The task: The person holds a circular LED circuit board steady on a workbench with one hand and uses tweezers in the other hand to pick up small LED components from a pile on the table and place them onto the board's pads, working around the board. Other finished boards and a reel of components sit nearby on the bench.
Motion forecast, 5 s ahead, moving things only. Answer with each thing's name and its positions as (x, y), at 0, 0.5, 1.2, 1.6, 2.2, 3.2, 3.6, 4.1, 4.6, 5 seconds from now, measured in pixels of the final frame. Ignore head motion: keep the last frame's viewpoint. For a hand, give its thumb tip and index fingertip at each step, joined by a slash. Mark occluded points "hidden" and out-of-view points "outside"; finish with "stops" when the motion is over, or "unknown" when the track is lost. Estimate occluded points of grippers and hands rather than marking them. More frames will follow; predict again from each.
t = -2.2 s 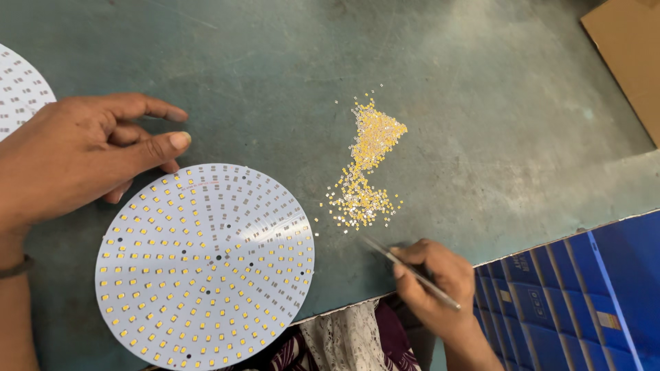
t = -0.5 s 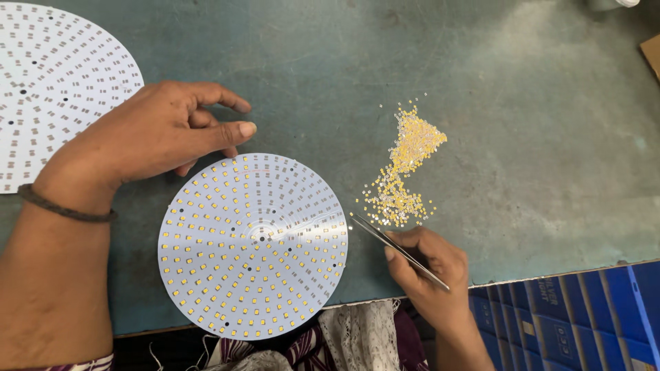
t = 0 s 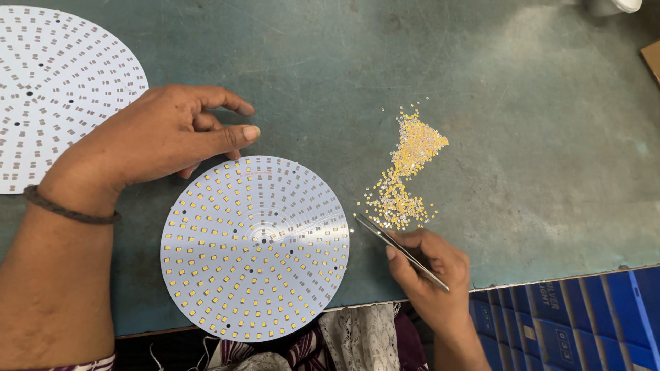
metal tweezers: (403, 253) (371, 301) (407, 244) (399, 250) (363, 318) (402, 260) (399, 267) (400, 272) (355, 320) (398, 267)
tiny yellow LED chip: (355, 214) (314, 265) hidden hidden hidden hidden hidden hidden hidden hidden
tiny yellow LED chip: hidden hidden hidden hidden hidden (363, 216) (358, 223) (355, 228) (305, 274) hidden
right hand: (389, 247)/(396, 239) (355, 294)/(371, 291) (391, 234)/(395, 228) (386, 239)/(392, 235) (346, 303)/(358, 299) (390, 251)/(399, 245) (384, 260)/(394, 254) (383, 263)/(393, 260) (342, 310)/(352, 307) (384, 258)/(392, 253)

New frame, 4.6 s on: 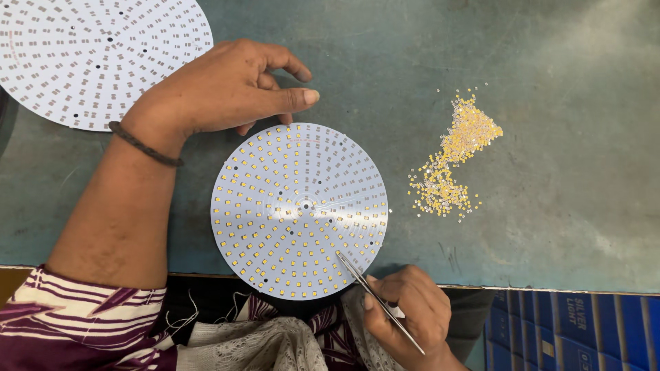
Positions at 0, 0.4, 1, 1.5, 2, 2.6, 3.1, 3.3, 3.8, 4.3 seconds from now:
metal tweezers: (382, 303) (431, 259) (435, 250) (412, 292) (404, 299) (403, 286) (447, 262) (448, 260) (446, 262) (421, 304)
tiny yellow LED chip: hidden hidden (399, 197) (358, 246) (355, 252) (351, 242) hidden hidden hidden hidden
tiny yellow LED chip: hidden hidden hidden hidden hidden hidden hidden (408, 210) (404, 213) (367, 262)
right hand: (369, 292)/(381, 290) (418, 248)/(427, 244) (421, 238)/(431, 231) (395, 276)/(410, 279) (386, 287)/(404, 287) (385, 275)/(406, 279) (430, 251)/(438, 246) (435, 249)/(444, 245) (432, 251)/(441, 251) (403, 291)/(419, 293)

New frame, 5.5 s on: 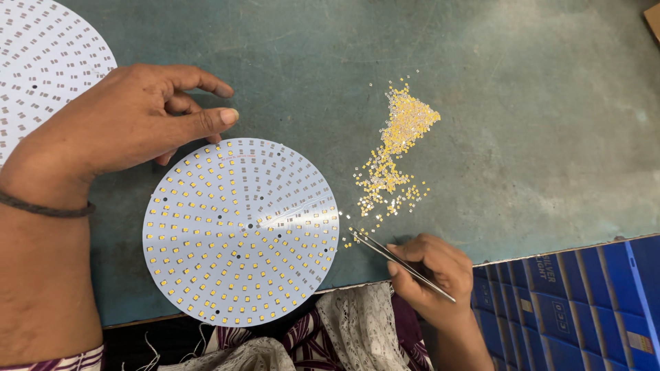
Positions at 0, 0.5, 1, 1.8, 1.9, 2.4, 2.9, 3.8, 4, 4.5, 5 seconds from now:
metal tweezers: (405, 266) (383, 309) (377, 318) (399, 295) (399, 290) (401, 290) (400, 289) (371, 329) (372, 327) (398, 286) (385, 305)
tiny yellow LED chip: hidden hidden hidden (343, 259) (343, 259) (344, 255) (348, 254) (321, 283) hidden hidden hidden
right hand: (389, 260)/(406, 260) (367, 302)/(384, 300) (361, 310)/(373, 306) (381, 289)/(396, 285) (382, 286)/(395, 280) (385, 283)/(398, 277) (384, 283)/(397, 280) (355, 317)/(368, 316) (360, 314)/(372, 313) (383, 276)/(400, 279) (367, 293)/(382, 292)

